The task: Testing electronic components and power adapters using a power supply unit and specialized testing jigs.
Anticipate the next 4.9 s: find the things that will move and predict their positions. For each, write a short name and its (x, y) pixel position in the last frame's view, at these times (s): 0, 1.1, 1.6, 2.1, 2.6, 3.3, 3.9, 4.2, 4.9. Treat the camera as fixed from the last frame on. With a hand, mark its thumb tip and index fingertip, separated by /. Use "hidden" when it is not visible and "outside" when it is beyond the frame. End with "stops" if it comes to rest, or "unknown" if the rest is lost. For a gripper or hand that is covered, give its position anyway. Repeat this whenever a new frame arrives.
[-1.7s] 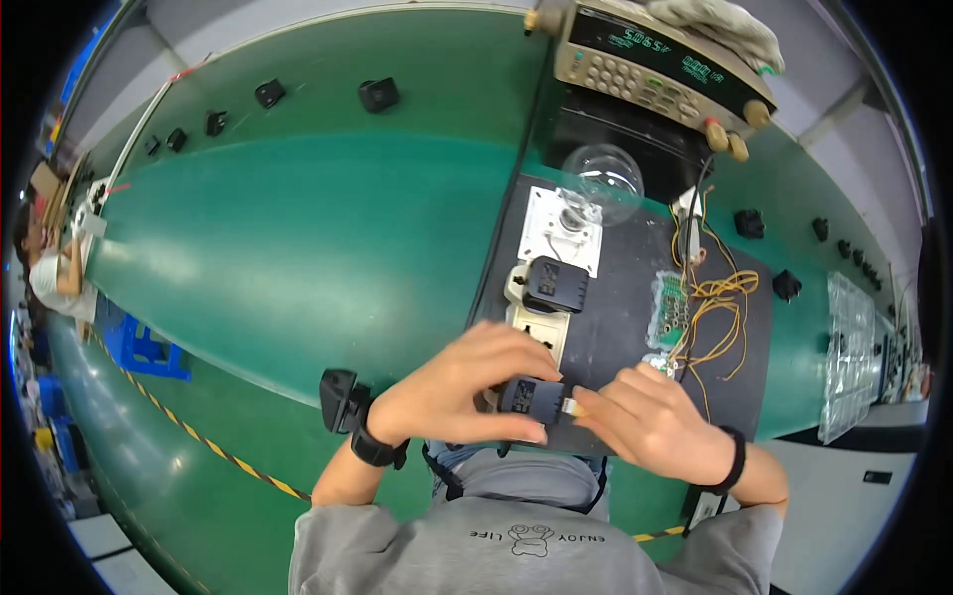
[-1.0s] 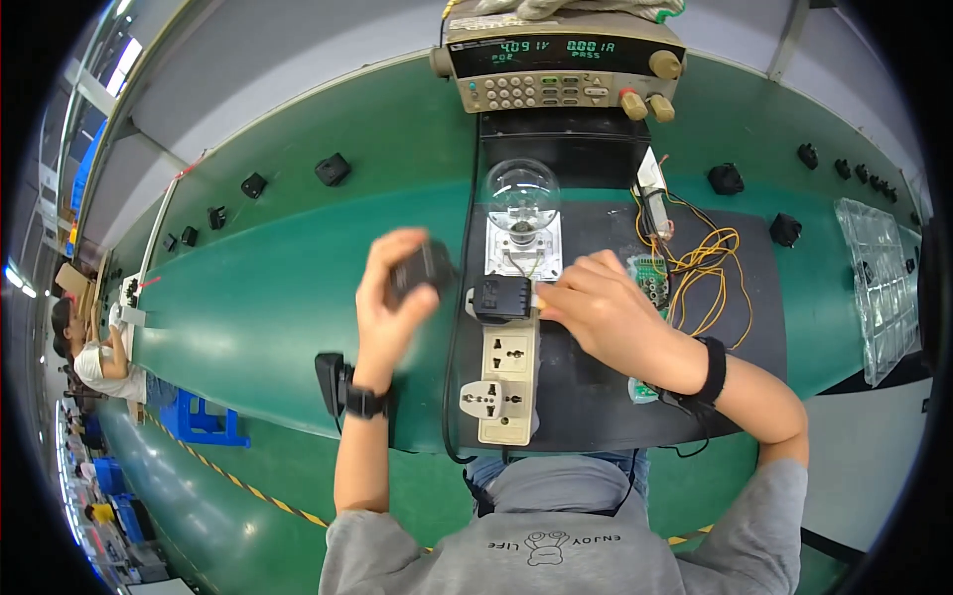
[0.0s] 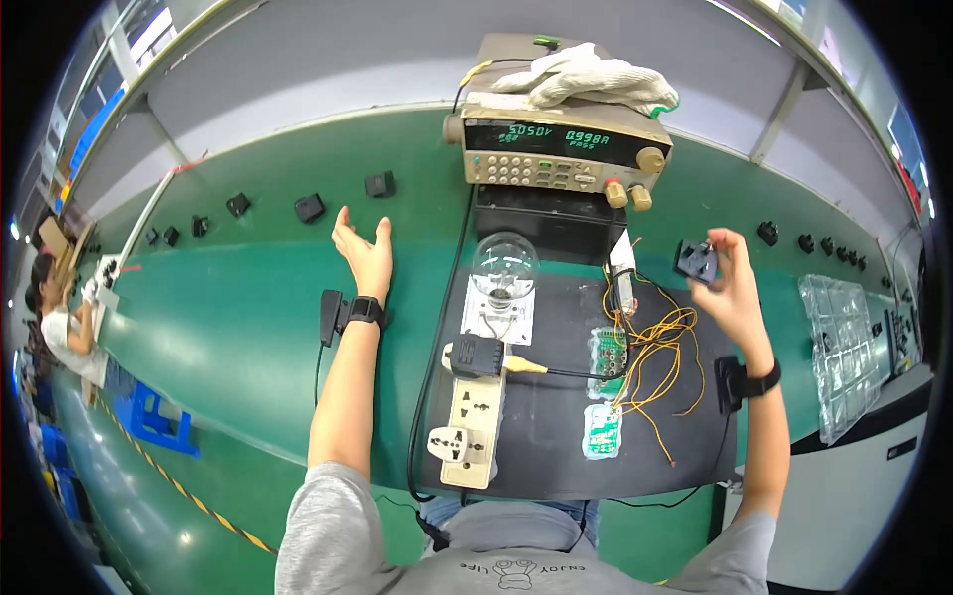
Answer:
black power adapter: (476, 356) (476, 356) (473, 350) (467, 354) (432, 334) (397, 223) (300, 219) stops
black power adapter: (695, 260) (456, 445) stops
black power adapter: (741, 305) (741, 305) (741, 305) (741, 305) (741, 305) (751, 305) (559, 326) (486, 352) (466, 352)
black test cable with yellow USB plug: (521, 364) (521, 364) (535, 439) (506, 460) (504, 449) stops
left hand: (384, 221)/(343, 208) (449, 291)/(454, 280) (493, 381)/(501, 335) (480, 385)/(488, 337) (421, 374)/(419, 304) (413, 225)/(391, 208) (369, 248)/(345, 236) (364, 255)/(343, 245) (365, 255)/(348, 247)
right hand: (693, 282)/(710, 237) (504, 452)/(480, 409) (556, 449)/(556, 435) (529, 472)/(526, 458) (675, 344)/(679, 317) (753, 320)/(759, 295) (578, 306)/(568, 292) (494, 384)/(486, 324) (474, 379)/(473, 332)

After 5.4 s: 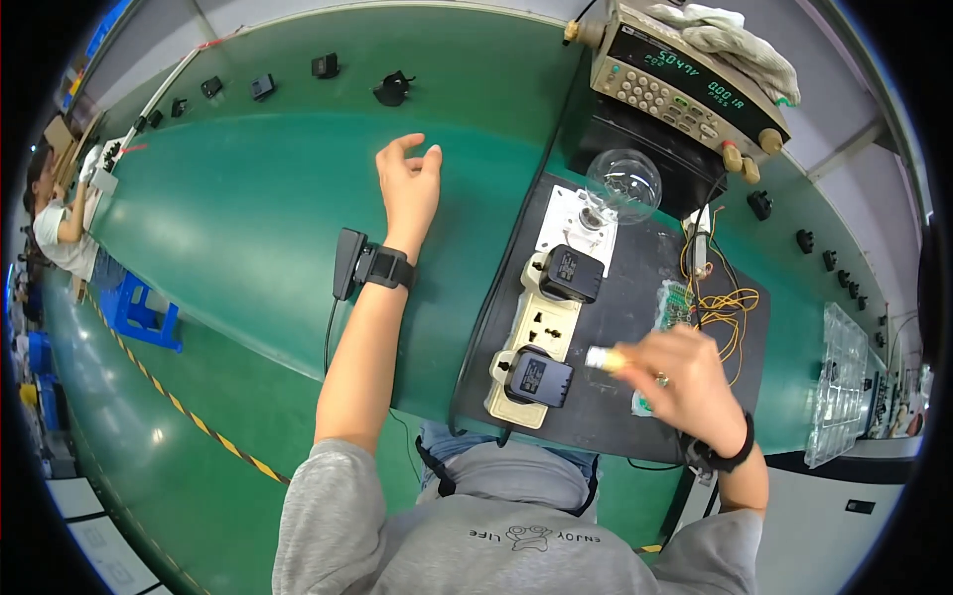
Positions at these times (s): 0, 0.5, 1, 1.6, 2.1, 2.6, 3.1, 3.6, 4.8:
black power adapter: (539, 378) (539, 378) (539, 378) (539, 378) (539, 390) (541, 406) (432, 144) (452, 108) (423, 80)
black power adapter: (759, 204) (759, 204) (759, 204) (743, 197) (762, 231) (617, 361) (541, 374) stops
black test cable with yellow USB plug: (610, 358) (614, 295) (615, 294) (620, 294) (620, 294) (620, 294) (620, 294) (614, 294) (591, 392)
left hand: (435, 149)/(419, 139) (434, 151)/(422, 141) (443, 150)/(431, 141) (434, 156)/(424, 147) (535, 430)/(550, 366) (510, 421)/(561, 356) (450, 147)/(426, 136) (475, 114)/(442, 99) (492, 165)/(487, 145)
right hand: (624, 375)/(626, 355) (621, 311)/(628, 290) (614, 311)/(620, 292) (737, 202)/(755, 184) (762, 244)/(782, 212) (624, 394)/(634, 329) (547, 408)/(537, 356) (608, 315)/(616, 292) (661, 331)/(675, 300)

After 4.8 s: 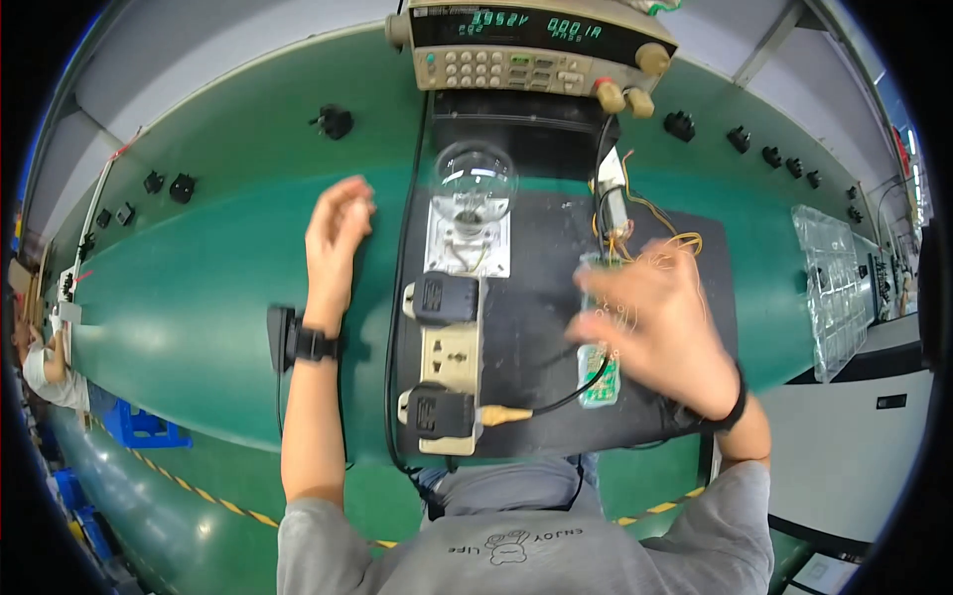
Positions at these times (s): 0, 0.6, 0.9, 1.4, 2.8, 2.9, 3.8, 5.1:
black power adapter: (445, 297) (450, 305) (376, 316) (354, 129) (189, 203) stops
black power adapter: (679, 126) (689, 137) (698, 188) (516, 302) (453, 302) stops
black power adapter: (739, 138) (739, 138) (739, 138) (739, 138) (739, 138) (739, 138) (739, 138) (681, 137)
black test cable with yellow USB plug: (502, 415) (502, 415) (502, 415) (502, 415) (525, 408) (545, 351) (511, 304) (510, 312)
left hand: (365, 204)/(362, 182) (462, 342)/(472, 287) (423, 353)/(407, 265) (389, 119)/(337, 112) (359, 192)/(350, 185) (355, 197)/(346, 187) (353, 200)/(344, 191) (317, 203)/(316, 200)
right hand: (587, 325)/(595, 287) (688, 157)/(694, 116) (693, 210)/(708, 165) (549, 331)/(539, 259) (557, 411)/(550, 388) (573, 359)/(567, 337) (532, 313)/(529, 291) (684, 149)/(687, 124)

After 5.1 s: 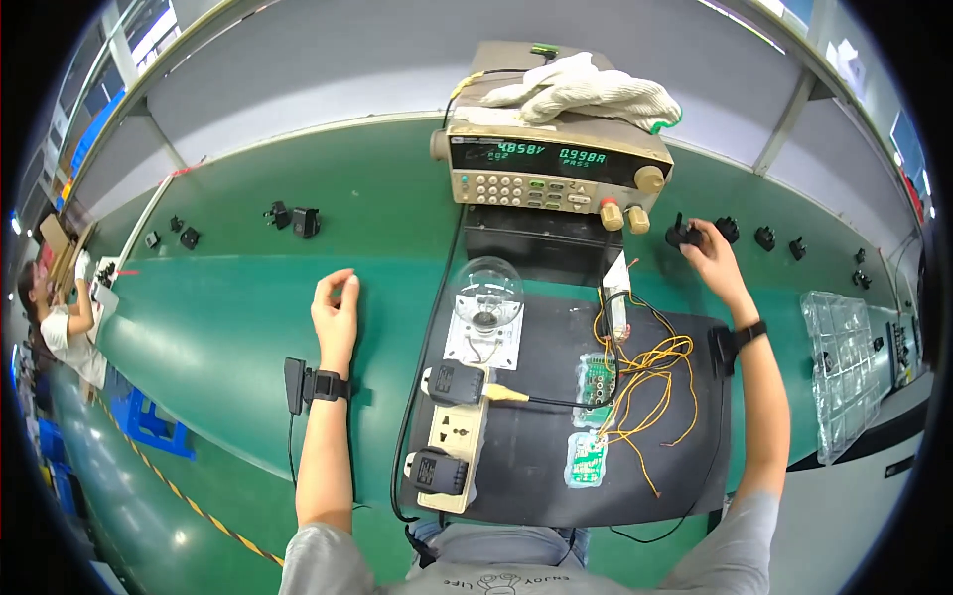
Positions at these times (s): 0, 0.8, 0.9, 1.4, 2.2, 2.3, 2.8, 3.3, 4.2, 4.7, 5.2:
black power adapter: (438, 473) (342, 278) (350, 270) (361, 223) (380, 220) (376, 223) (260, 235) stops
black power adapter: (456, 382) (456, 382) (456, 382) (456, 382) (456, 382) (456, 382) (452, 381) (436, 384) (377, 215) (298, 229) (298, 229)
black power adapter: (682, 235) (443, 475) (437, 473) stops
black power adapter: (725, 229) (725, 229) (725, 229) (725, 229) (725, 229) (725, 229) (725, 229) (725, 229) (662, 215) (624, 313) (454, 392)
black test cable with yellow USB plug: (503, 394) (503, 394) (503, 394) (503, 394) (506, 482) (504, 482) (505, 489) (485, 488) (482, 479) stops
left hand: (352, 279)/(353, 276) (365, 278)/(360, 260) (369, 269)/(361, 255) (380, 223)/(355, 208) (397, 243)/(372, 199) (395, 243)/(369, 201) (469, 420)/(474, 349) (467, 409)/(467, 360) (381, 224)/(365, 204) (363, 225)/(319, 213) (392, 297)/(379, 275)
right hand: (684, 246)/(688, 221) (481, 486)/(463, 444) (474, 488)/(452, 449) (460, 500)/(434, 463) (524, 486)/(523, 471) (521, 489)/(522, 473) (524, 498)/(521, 481) (510, 500)/(502, 481) (653, 228)/(661, 205) (628, 340)/(640, 281) (503, 403)/(479, 360)

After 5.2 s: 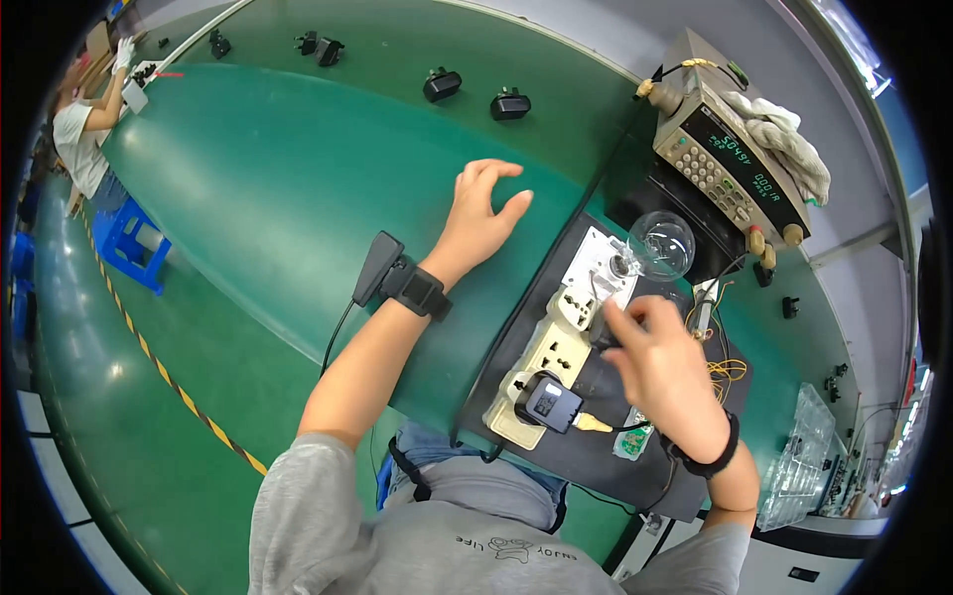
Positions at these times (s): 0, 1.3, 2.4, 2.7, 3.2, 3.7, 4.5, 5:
black power adapter: (549, 402) (549, 402) (521, 153) (522, 127) (513, 120) (521, 111) (509, 103) (509, 103)
black power adapter: (608, 327) (597, 311) stops
black power adapter: (764, 274) (764, 274) hidden hidden hidden (767, 306) (545, 403) (549, 402)
black test cable with yellow USB plug: (590, 424) (590, 424) (626, 343) stops
left hand: (528, 198)/(518, 170) (536, 231)/(540, 226) (527, 175)/(514, 137) (533, 135)/(515, 107) (524, 128)/(502, 103) (521, 124)/(491, 84) (528, 161)/(511, 155) (591, 350)/(614, 303)
right hand: (615, 353)/(618, 303) (580, 337)/(589, 290) (631, 355)/(637, 342) (626, 356)/(633, 338) (723, 248)/(733, 226) (762, 314)/(776, 290) (565, 434)/(564, 369) (625, 362)/(635, 335)

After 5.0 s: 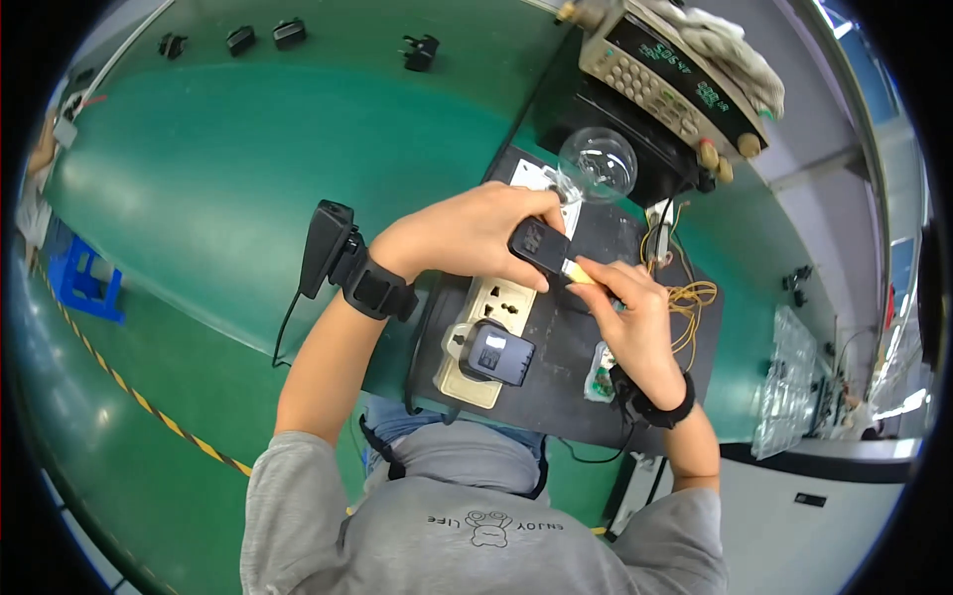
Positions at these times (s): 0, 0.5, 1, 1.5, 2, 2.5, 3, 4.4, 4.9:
black power adapter: (539, 245) (462, 111) (442, 76) (420, 44) (430, 27) stops
black power adapter: (497, 353) (497, 353) (497, 353) (497, 353) (497, 353) (497, 353) (497, 353) (474, 364) (465, 192)
black power adapter: (704, 181) hidden hidden hidden (712, 203) (609, 254) (524, 243) (535, 247) (535, 247)
black test cable with yellow USB plug: (578, 274) (544, 381) (541, 374) (543, 377) (543, 377) (543, 377) (543, 377) (573, 274) (563, 273)
left hand: (538, 291)/(556, 236) (502, 147)/(479, 89) (473, 82)/(440, 59) (451, 64)/(419, 16) (437, 58)/(391, 29) (439, 90)/(401, 64) (442, 120)/(424, 106) (470, 398)/(490, 337) (474, 231)/(436, 123)
right hand: (580, 299)/(586, 268) (548, 394)/(558, 368) (539, 391)/(550, 365) (682, 187)/(700, 181) (707, 202)/(732, 181) (610, 285)/(633, 220) (530, 277)/(530, 228) (583, 294)/(587, 278) (564, 295)/(571, 269)

